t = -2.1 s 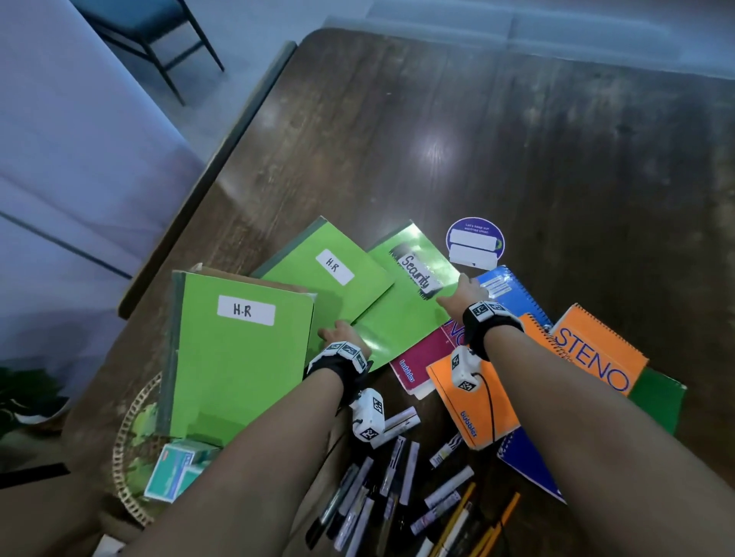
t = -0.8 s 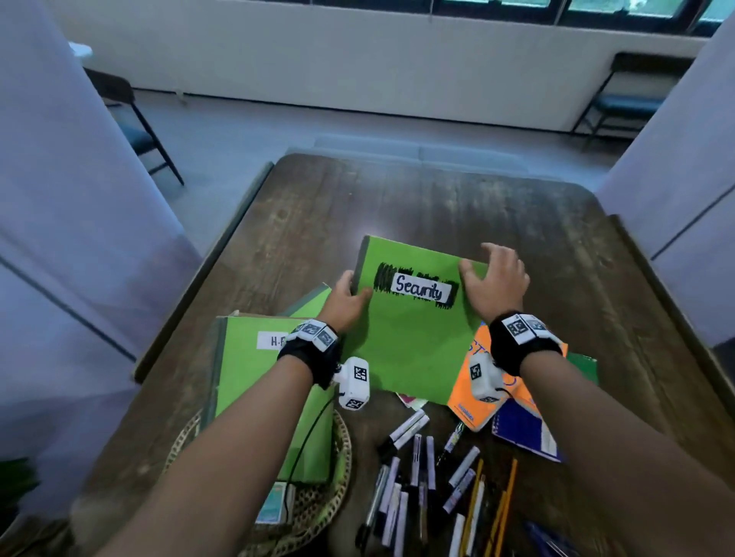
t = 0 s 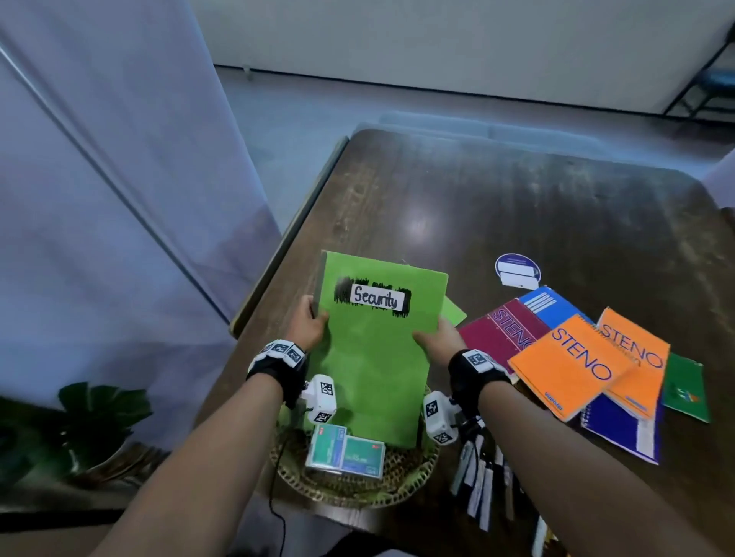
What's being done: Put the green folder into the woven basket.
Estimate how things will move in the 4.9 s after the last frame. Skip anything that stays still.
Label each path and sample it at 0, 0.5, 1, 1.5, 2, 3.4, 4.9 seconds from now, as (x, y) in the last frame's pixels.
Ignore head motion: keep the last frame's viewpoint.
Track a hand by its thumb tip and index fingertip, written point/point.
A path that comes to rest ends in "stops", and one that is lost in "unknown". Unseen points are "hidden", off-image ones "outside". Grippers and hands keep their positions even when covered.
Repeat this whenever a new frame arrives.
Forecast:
green folder labeled Security: (374, 348) (370, 363) (370, 364) (374, 382) stops
green folder labeled H.R: (454, 312) (454, 312) (454, 312) (454, 312) (427, 298) (498, 261) (490, 236)
left hand: (325, 314)/(321, 310) (319, 347)/(309, 330) (326, 341)/(309, 317) (398, 259)/(392, 263) (416, 273)/(410, 275) (466, 247)/(454, 222) (423, 241)/(418, 231)
right hand: (414, 333)/(423, 322) (415, 363)/(430, 349) (413, 355)/(430, 347) (457, 323)/(461, 323) (443, 302)/(458, 297) (550, 268)/(555, 257) (553, 244)/(561, 225)

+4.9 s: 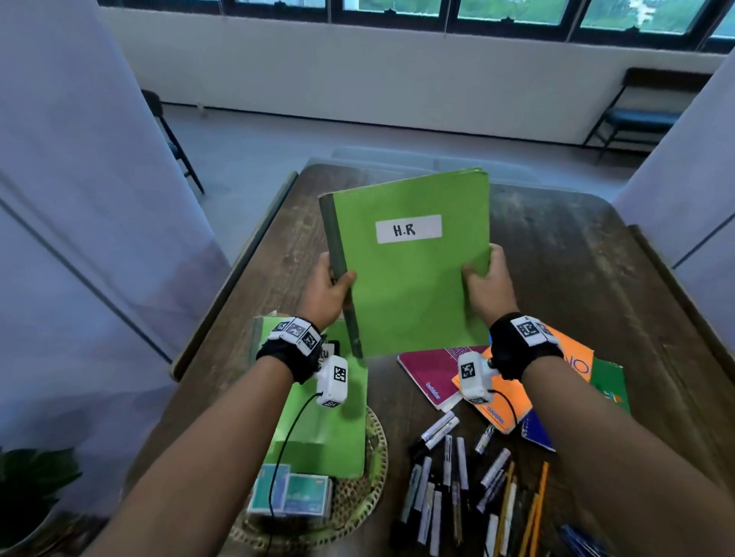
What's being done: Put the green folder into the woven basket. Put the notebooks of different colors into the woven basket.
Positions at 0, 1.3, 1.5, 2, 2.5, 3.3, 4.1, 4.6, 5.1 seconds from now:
green folder labeled H.R: (411, 264) (314, 391) (315, 392) (319, 392) (343, 363) stops
maroon steno notebook: (436, 370) (436, 370) (436, 370) (436, 370) (436, 370) (449, 354) (444, 350) (429, 314) (332, 354)
left hand: (352, 271)/(347, 262) (268, 384)/(251, 371) (261, 388)/(251, 376) (283, 370)/(265, 336) (415, 358)/(413, 360) (448, 351)/(436, 340) (446, 325)/(448, 320) (420, 297)/(409, 290) (311, 343)/(309, 323)
right hand: (467, 268)/(473, 251) (354, 392)/(366, 386) (356, 393)/(363, 393) (364, 390)/(378, 376) (459, 381)/(460, 381) (483, 349)/(482, 346) (468, 321)/(470, 309) (455, 307)/(448, 302) (356, 352)/(349, 345)

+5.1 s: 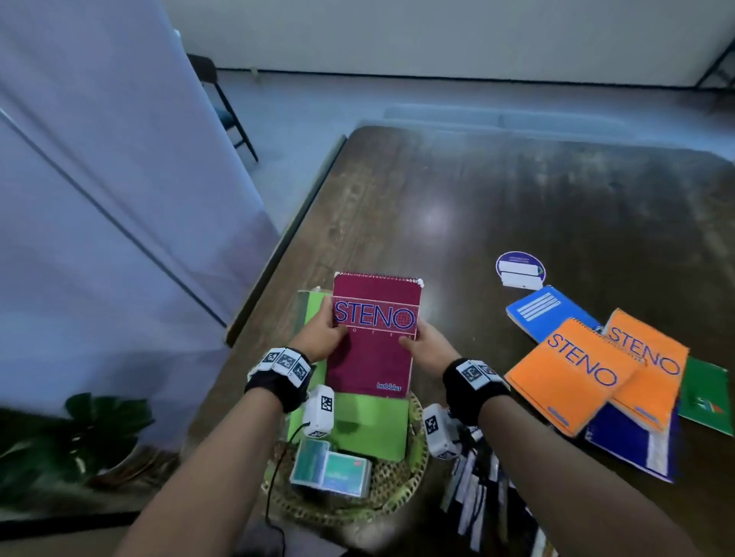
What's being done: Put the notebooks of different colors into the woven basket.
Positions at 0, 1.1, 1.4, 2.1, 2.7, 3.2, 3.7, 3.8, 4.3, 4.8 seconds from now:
maroon steno notebook: (374, 335) (339, 389) (343, 390) (329, 371) stops
orange steno notebook: (571, 374) (571, 374) (571, 374) (576, 375) (565, 379) (546, 347) (434, 332) (407, 337) (337, 381) (341, 382)
left hand: (352, 325)/(351, 303) (307, 385)/(299, 375) (334, 359)/(325, 362) (547, 358)/(532, 351) (548, 357)/(538, 350) (522, 336)/(525, 328) (404, 330)/(404, 318) (376, 339)/(376, 324) (302, 388)/(306, 374) (306, 382)/(302, 368)
right hand: (399, 337)/(392, 328) (367, 393)/(372, 381) (391, 370)/(401, 375) (594, 385)/(618, 382) (606, 376)/(622, 371) (584, 351)/(590, 319) (464, 335)/(465, 322) (435, 342)/(435, 328) (364, 387)/(359, 373) (368, 384)/(364, 377)

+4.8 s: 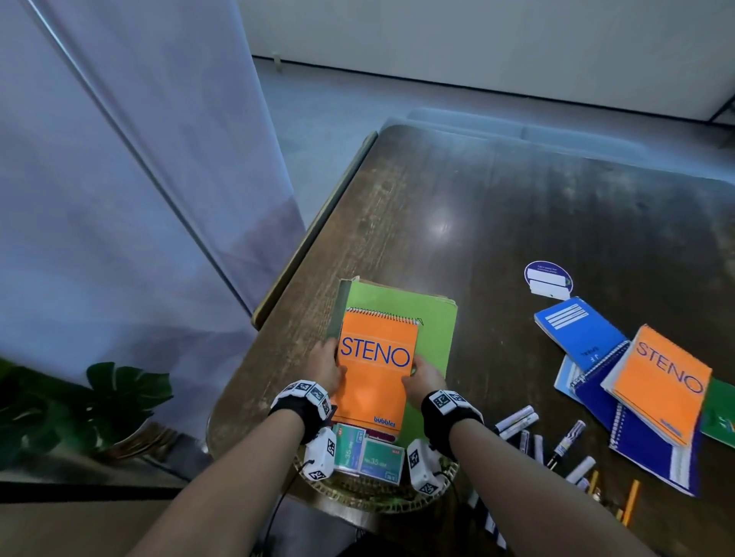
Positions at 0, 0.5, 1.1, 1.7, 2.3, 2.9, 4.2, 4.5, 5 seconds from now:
orange steno notebook: (661, 382) (661, 382) (661, 382) (654, 381) (642, 383) (613, 344) (373, 376) stops
left hand: (342, 368)/(338, 354) (340, 372)/(332, 366) (457, 352)/(442, 358) (642, 371)/(616, 351) (634, 371)/(630, 364) (600, 336)/(604, 323) (341, 374)/(333, 358) (339, 375)/(330, 364) (351, 371)/(347, 372)
right hand: (406, 375)/(400, 368) (409, 381)/(407, 380) (476, 356)/(475, 362) (687, 403)/(692, 394) (678, 400)/(693, 399) (655, 361)/(651, 349) (403, 380)/(412, 368) (397, 385)/(408, 378) (409, 382)/(414, 385)

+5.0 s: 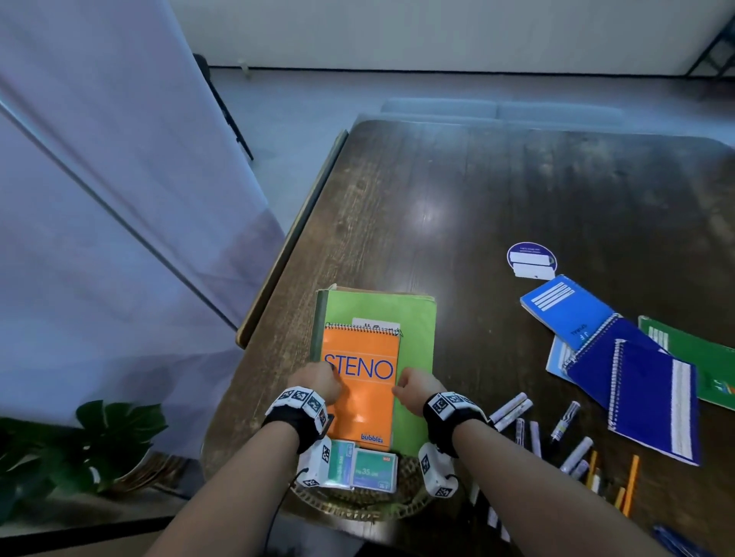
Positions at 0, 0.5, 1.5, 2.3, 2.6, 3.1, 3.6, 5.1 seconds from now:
orange steno notebook: (361, 385) (370, 335) stops
dark blue spiral notebook: (653, 400) (653, 400) (652, 395) (580, 343) (486, 337) (373, 366) (355, 390) (350, 399)
dark blue spiral notebook: (597, 362) (597, 362) (597, 362) (597, 362) (597, 362) (597, 362) (597, 362) (629, 363)
left hand: (335, 383)/(332, 383) (488, 358)/(483, 362) (629, 385)/(620, 375) (550, 336)/(550, 320) (458, 335)/(459, 317) (344, 367)/(347, 353) (326, 390)/(315, 376) (597, 355)/(582, 348)
right hand: (395, 386)/(402, 387) (528, 363)/(527, 370) (673, 405)/(685, 400) (605, 349)/(601, 338) (509, 343)/(508, 329) (395, 366)/(395, 355) (378, 391)/(380, 381) (635, 377)/(648, 378)

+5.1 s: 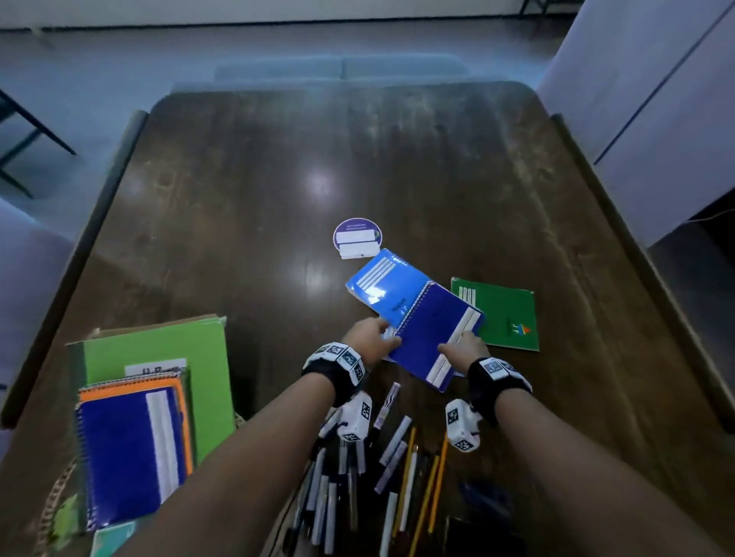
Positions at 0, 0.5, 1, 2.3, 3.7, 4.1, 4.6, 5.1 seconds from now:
dark blue spiral notebook: (434, 334) (438, 339) (436, 330) (138, 435) (130, 447) stops
left hand: (399, 337)/(392, 330) (417, 332)/(404, 317) (410, 329)/(409, 318) (100, 448)/(103, 432) (152, 422)/(135, 430) (295, 350)/(283, 355) (384, 310)/(377, 306) (390, 307)/(385, 301)
right hand: (441, 346)/(457, 342) (459, 342)/(466, 338) (456, 334)/(458, 325) (162, 425)/(165, 408) (184, 418)/(193, 424) (314, 354)/(319, 366) (429, 323)/(440, 330) (414, 313)/(417, 312)

